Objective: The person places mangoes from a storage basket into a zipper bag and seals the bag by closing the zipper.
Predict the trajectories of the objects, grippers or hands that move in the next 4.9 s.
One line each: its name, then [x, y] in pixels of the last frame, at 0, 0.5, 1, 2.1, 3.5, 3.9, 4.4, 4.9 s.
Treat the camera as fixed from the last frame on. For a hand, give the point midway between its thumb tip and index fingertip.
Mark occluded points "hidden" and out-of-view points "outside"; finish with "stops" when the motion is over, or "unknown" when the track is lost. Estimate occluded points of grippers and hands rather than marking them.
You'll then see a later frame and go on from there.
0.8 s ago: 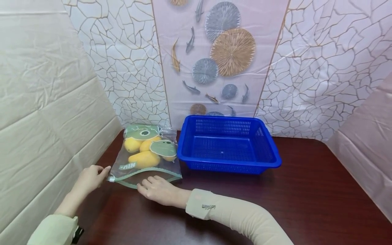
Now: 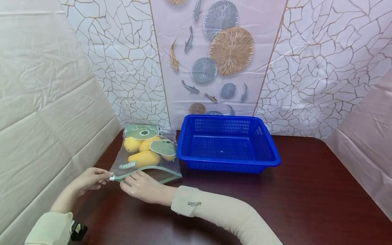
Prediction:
clear zipper bag of mangoes: [146, 154] [148, 153] [149, 152] [149, 152] [140, 150] [139, 150] [139, 151] [139, 154]
left hand: [120, 176] [121, 170] [122, 169] [122, 171] [102, 177] [99, 178] [99, 176] [101, 180]
right hand: [130, 181] [126, 171] [124, 169] [126, 170] [157, 172] [166, 170] [168, 174] [168, 184]

